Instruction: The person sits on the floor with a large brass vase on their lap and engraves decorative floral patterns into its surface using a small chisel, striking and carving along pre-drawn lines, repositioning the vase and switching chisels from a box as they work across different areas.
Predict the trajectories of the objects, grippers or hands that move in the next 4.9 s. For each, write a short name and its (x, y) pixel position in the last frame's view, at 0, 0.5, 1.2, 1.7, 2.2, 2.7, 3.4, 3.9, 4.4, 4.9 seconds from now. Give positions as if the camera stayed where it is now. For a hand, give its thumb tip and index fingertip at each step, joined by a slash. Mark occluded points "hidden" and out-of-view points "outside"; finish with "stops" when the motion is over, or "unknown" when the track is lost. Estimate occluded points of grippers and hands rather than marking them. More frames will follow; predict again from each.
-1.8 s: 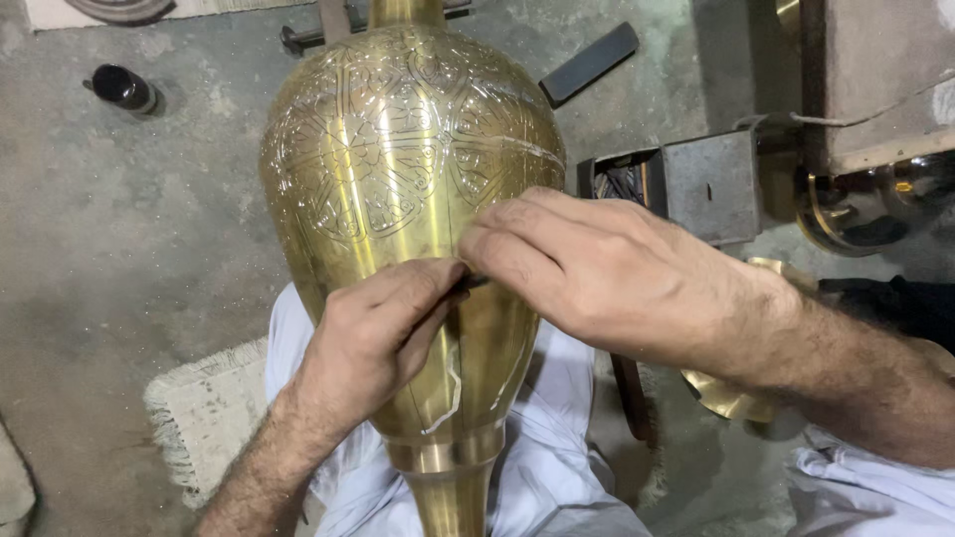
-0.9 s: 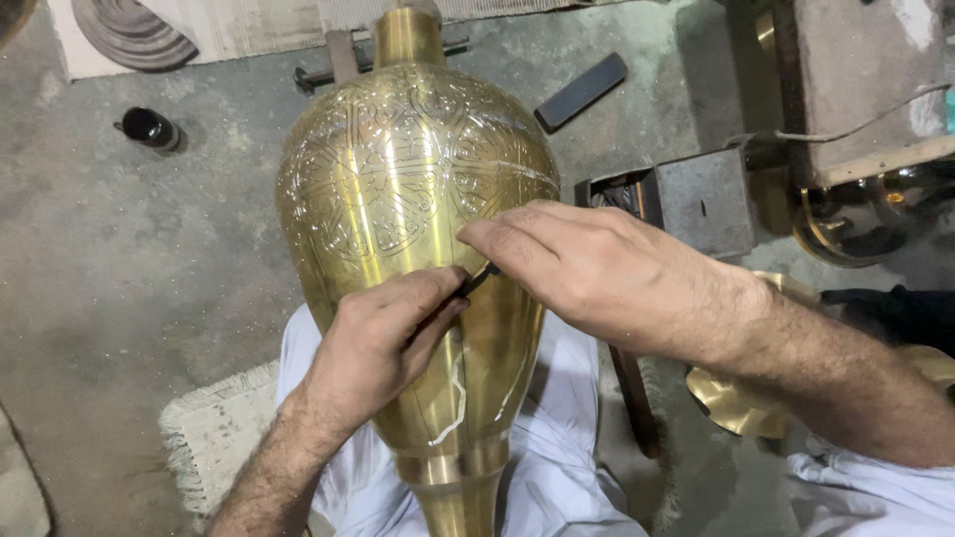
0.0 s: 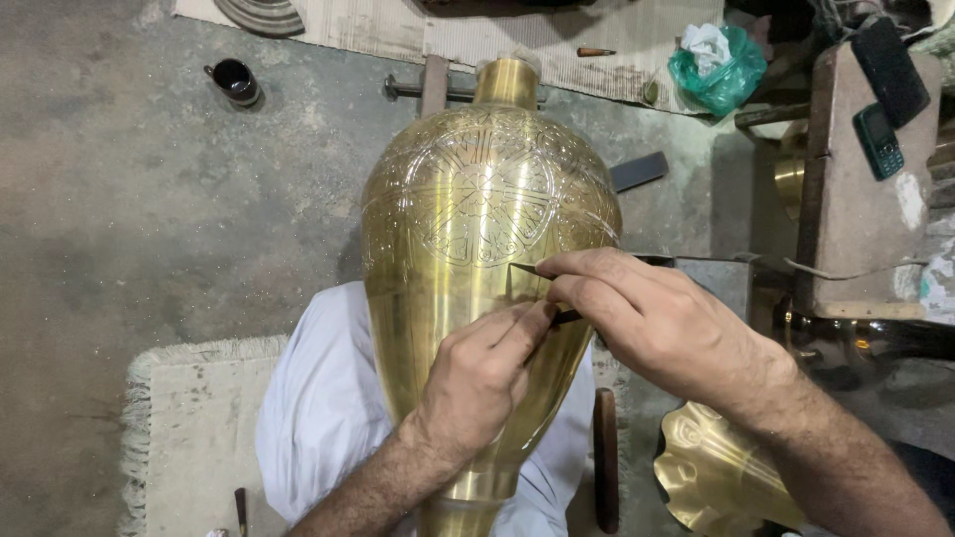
black metal divider compass: (560, 289) (558, 289) (565, 306) (560, 296) (557, 294) (546, 312) (549, 288) (552, 312) hidden hidden
left hand: (520, 343)/(550, 301) (532, 332)/(545, 301) (520, 333)/(542, 301) (519, 328)/(527, 301) (517, 327)/(525, 298) (506, 334)/(529, 303) (499, 340)/(536, 296) (495, 337)/(532, 307) (485, 340)/(495, 329) (512, 342)/(540, 323)
right hand: (582, 310)/(564, 282) (582, 313)/(559, 279) (618, 321)/(584, 260) (607, 310)/(580, 255) (599, 311)/(577, 255) (592, 327)/(570, 284) (573, 309)/(554, 281) (603, 323)/(572, 274) (447, 323)/(451, 208) (594, 397)/(591, 376)

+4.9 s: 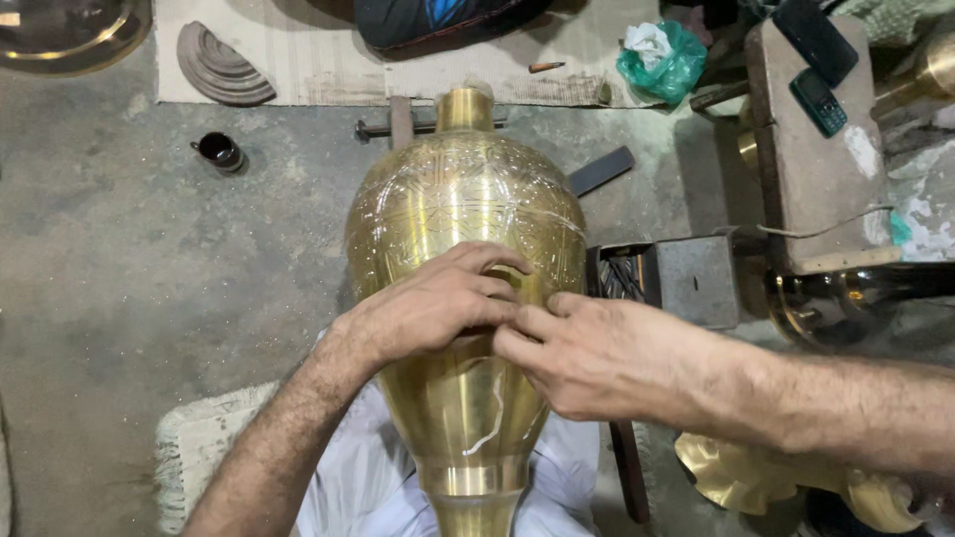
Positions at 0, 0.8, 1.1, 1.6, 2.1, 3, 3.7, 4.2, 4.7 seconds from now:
black metal divider compass: hidden (463, 316) (500, 274) (524, 283) (554, 299) hidden hidden (556, 284) (583, 186)
left hand: (500, 343)/(523, 321) (472, 299)/(499, 306) (404, 252)/(430, 225) (520, 335)/(504, 301) (529, 346)/(528, 321) (508, 344)/(522, 323) (486, 331)/(511, 314) (322, 335)/(320, 309) (349, 144)/(381, 165)
right hand: (581, 381)/(575, 362) (505, 311)/(488, 285) (508, 287)/(526, 278) (526, 296)/(507, 271) (545, 325)/(568, 312) (566, 376)/(545, 347) (471, 365)/(453, 350) (547, 275)/(577, 277) (594, 174)/(575, 171)

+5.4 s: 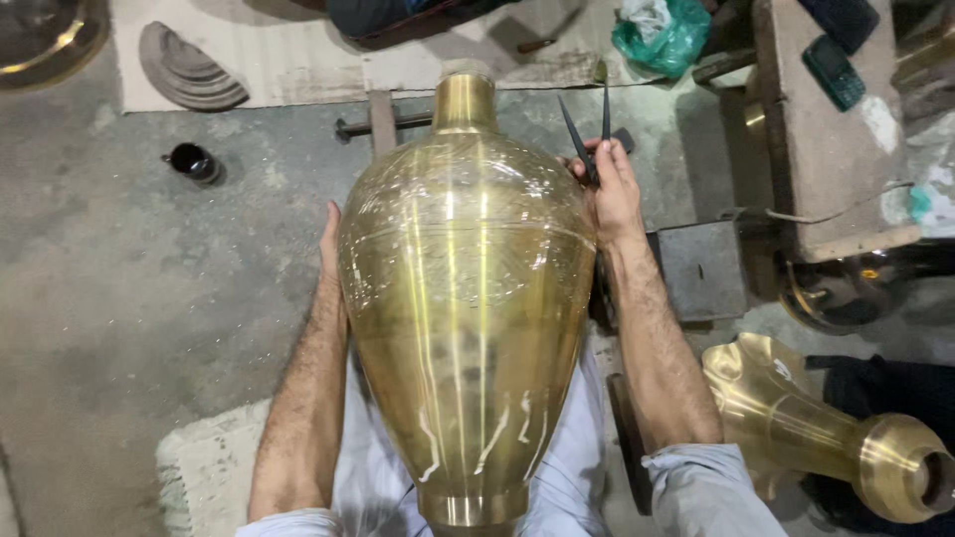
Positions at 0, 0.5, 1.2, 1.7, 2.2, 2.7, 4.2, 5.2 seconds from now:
large engraved brass vase: (469, 306) (447, 310) (459, 308) stops
black metal divider compass: (591, 152) (597, 136) (630, 313) (570, 309) (471, 317) (467, 332) (493, 302) (514, 337)
left hand: (327, 175)/(394, 175) (370, 232)/(369, 223) (297, 321)/(289, 290) (502, 359)/(513, 327) (463, 339)/(460, 309) (460, 346)/(458, 312) (502, 364)/(495, 329) (498, 360)/(496, 327)
right hand: (606, 139)/(588, 144) (611, 134)/(591, 134) (656, 330)/(628, 321) (587, 353)/(524, 325) (504, 321)/(459, 284) (496, 331)/(455, 301) (519, 340)/(494, 315) (546, 334)/(503, 306)

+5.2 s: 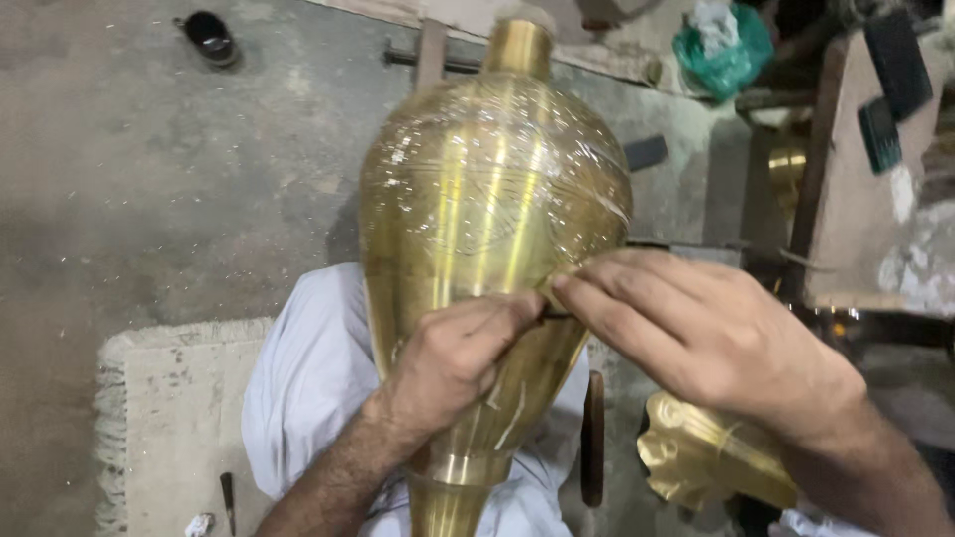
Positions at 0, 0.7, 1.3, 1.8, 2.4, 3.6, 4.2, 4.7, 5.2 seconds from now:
black metal divider compass: (558, 312) (543, 298) (554, 276) (554, 275) (567, 288) (558, 289) (533, 313) (515, 332) (474, 271)
left hand: (525, 332)/(533, 298) (493, 320)/(522, 287) (529, 331)/(536, 297) (528, 327)/(540, 295) (549, 338)/(548, 301) (521, 314)/(546, 290) (507, 321)/(531, 298) (496, 344)/(524, 330) (464, 244)/(539, 249)
right hand: (599, 316)/(569, 275) (592, 302)/(570, 261) (571, 307)/(559, 271) (576, 303)/(565, 272) (579, 319)/(576, 271) (573, 346)/(569, 323) (579, 344)/(545, 307) (552, 405)/(547, 366) (523, 274)/(525, 244)

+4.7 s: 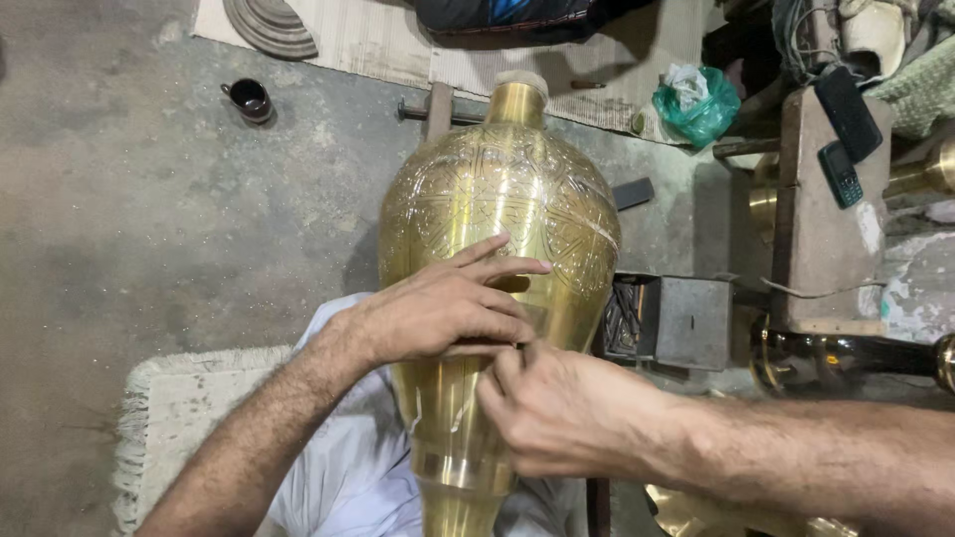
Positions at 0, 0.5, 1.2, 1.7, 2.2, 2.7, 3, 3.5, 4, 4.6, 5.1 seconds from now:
black metal divider compass: (519, 346) (482, 290) (531, 288) (571, 303) (554, 323) (536, 341) (526, 352) hidden hidden (619, 239) (622, 209)
left hand: (502, 358)/(528, 345) (472, 269)/(539, 272) (529, 338)/(525, 313) (526, 344)/(534, 311) (498, 344)/(520, 319) (498, 336)/(526, 309) (502, 347)/(525, 324) (478, 312)/(507, 295) (332, 388)/(333, 368) (319, 317)/(334, 307) (380, 133)/(426, 153)
right hand: (555, 413)/(549, 377) (525, 293)/(527, 266) (542, 312)/(517, 279) (564, 346)/(582, 297) (545, 369)/(542, 295) (582, 370)/(559, 339) (589, 402)/(588, 386) (479, 347)/(464, 313) (540, 390)/(540, 369) (620, 232)/(616, 233) (604, 219)/(571, 206)

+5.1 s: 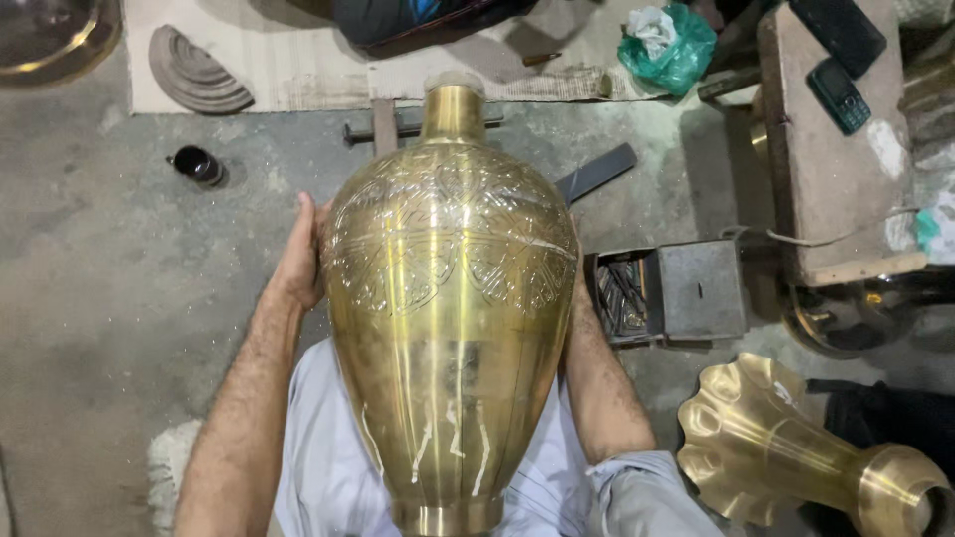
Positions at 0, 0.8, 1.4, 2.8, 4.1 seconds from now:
black metal divider compass: (577, 199) (589, 155) (631, 341) (488, 336) (514, 319)
left hand: (307, 179)/(370, 181) (358, 226)/(370, 226) (334, 318)/(336, 287) (464, 358)/(470, 324) (501, 356)/(506, 329)
right hand: (581, 201)/(547, 193) (587, 154)/(570, 153) (630, 349)/(628, 308) (536, 338)/(503, 304) (550, 346)/(525, 322)

